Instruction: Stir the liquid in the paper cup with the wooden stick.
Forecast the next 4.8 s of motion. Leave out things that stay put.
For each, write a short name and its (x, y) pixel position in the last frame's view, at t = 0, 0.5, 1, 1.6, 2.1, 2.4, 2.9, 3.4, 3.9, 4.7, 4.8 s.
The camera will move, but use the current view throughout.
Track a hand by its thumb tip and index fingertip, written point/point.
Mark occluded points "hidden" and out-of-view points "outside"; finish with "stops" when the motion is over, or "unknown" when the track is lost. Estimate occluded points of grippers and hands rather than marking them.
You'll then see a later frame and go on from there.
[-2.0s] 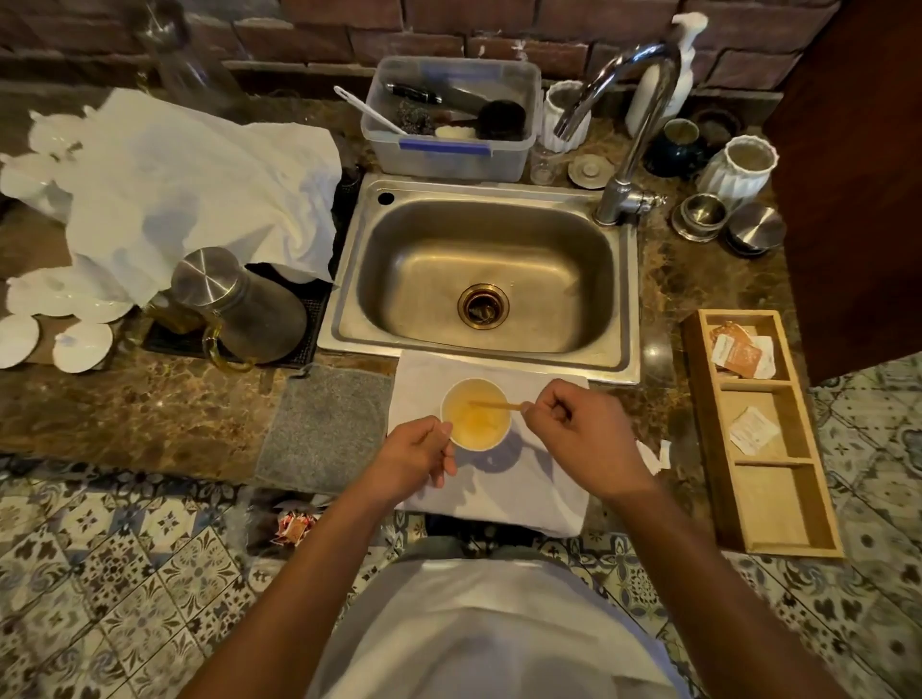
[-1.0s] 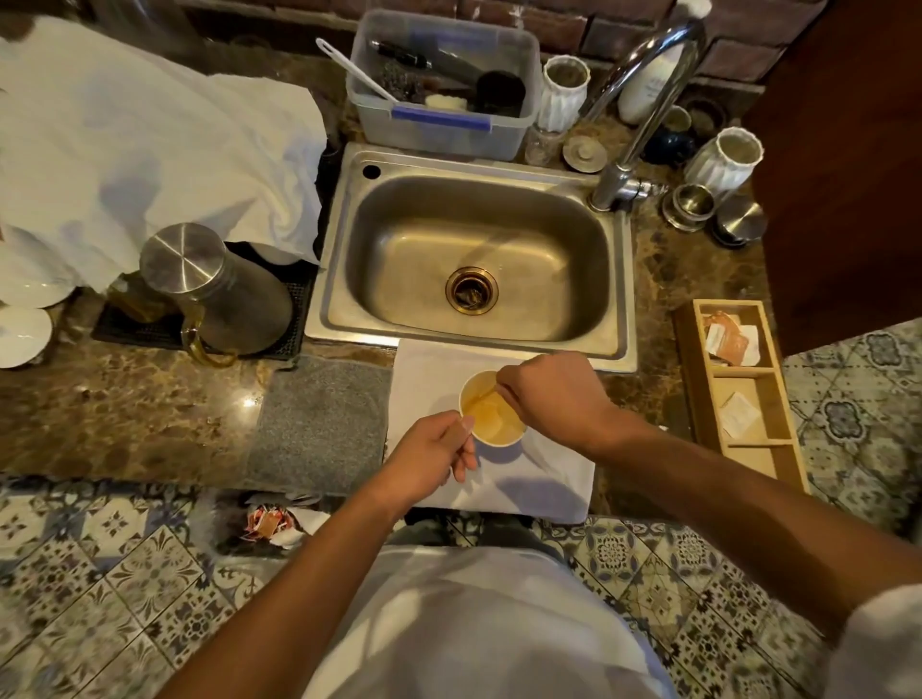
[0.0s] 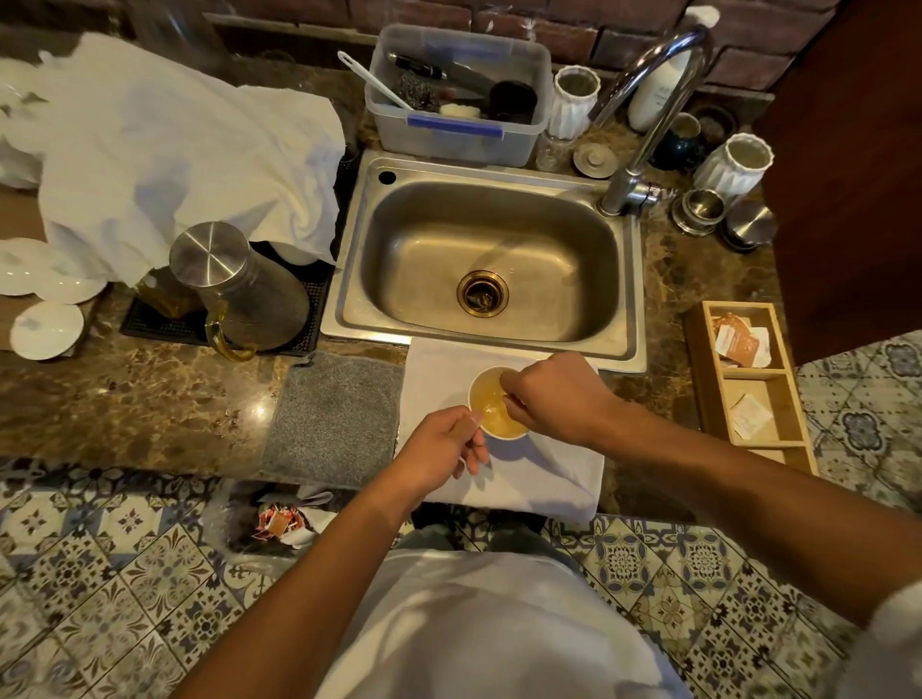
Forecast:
wooden stir stick: (503, 399) (493, 403) (486, 413) (495, 399) (505, 411) (492, 394) (506, 413) (494, 402) (494, 408) (508, 417) (510, 401)
right hand: (501, 392)/(514, 392) (501, 393)/(511, 397) (488, 410)/(501, 413) (495, 387)/(502, 385) (506, 400)/(518, 402) (491, 374)/(497, 375) (514, 394)/(525, 402) (498, 390)/(504, 390) (504, 397)/(512, 403) (523, 402)/(545, 412) (539, 378)/(554, 394)

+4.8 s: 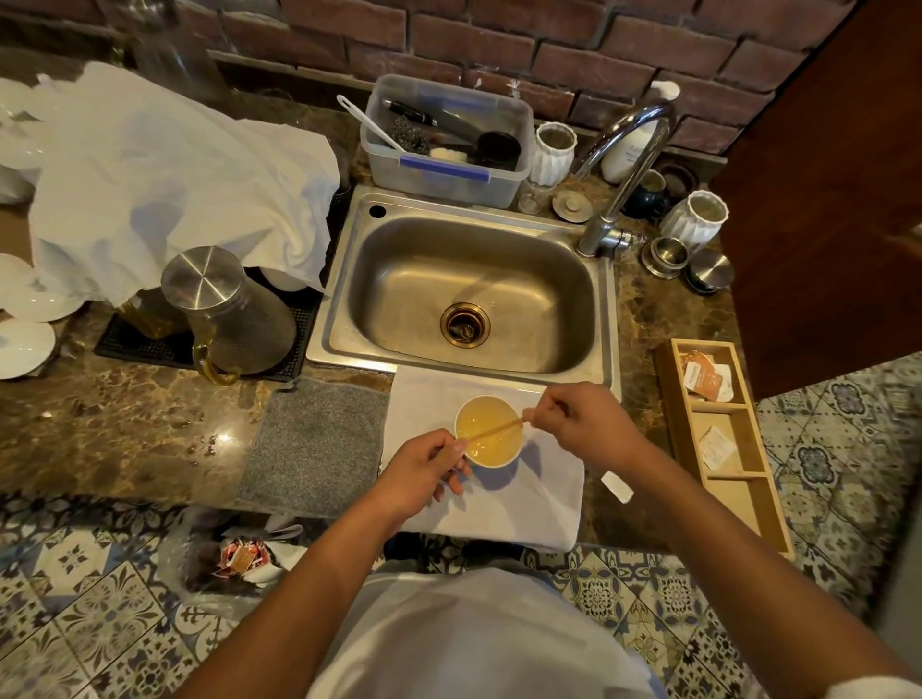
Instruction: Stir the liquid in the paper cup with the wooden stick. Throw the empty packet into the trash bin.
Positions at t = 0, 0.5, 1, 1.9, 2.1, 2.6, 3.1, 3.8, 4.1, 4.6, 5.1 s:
wooden stir stick: (496, 429) (524, 430) (553, 448) (551, 429) (528, 437) stops
left hand: (463, 444)/(462, 465) (464, 442)/(460, 468) (460, 435)/(453, 450) (456, 437)/(455, 455) (457, 435)/(458, 452) (457, 437)/(456, 454) (449, 449)/(462, 478) (598, 462)/(587, 461) (616, 468)/(600, 459) (620, 479)/(596, 460) (617, 478)/(599, 479)
right hand: (524, 407)/(538, 423) (548, 417)/(560, 434) (590, 467)/(587, 494) (563, 472)/(553, 484) (541, 476)/(532, 492) (529, 481)/(521, 507) (546, 473)/(545, 494) (665, 472)/(670, 461) (660, 454)/(660, 441) (655, 458)/(649, 454) (656, 460)/(651, 465)

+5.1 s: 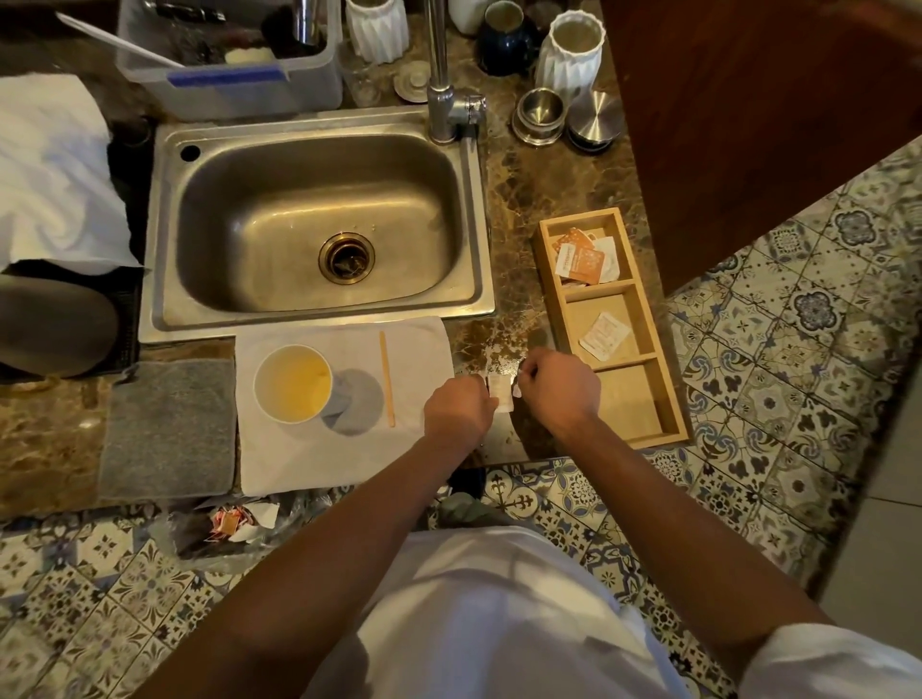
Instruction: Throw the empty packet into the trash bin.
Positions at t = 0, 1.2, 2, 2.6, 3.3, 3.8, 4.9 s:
empty white packet: (500, 391) (409, 396) (114, 555) (23, 651) (38, 663) (129, 605) (199, 539)
small torn white paper strip: (517, 380) (437, 350) (119, 521) (32, 590) (90, 606) (173, 559) hidden
left hand: (493, 393)/(480, 397) (406, 403)/(397, 430) (117, 567)/(139, 580) (36, 656)/(67, 662) (51, 665)/(57, 682) (125, 612)/(144, 615) (196, 545)/(208, 555)
right hand: (525, 366)/(525, 372) (455, 339)/(454, 351) (132, 506)/(137, 519) (37, 573)/(42, 587) (90, 602)/(94, 606) (166, 553)/(169, 559) (220, 524)/(234, 524)

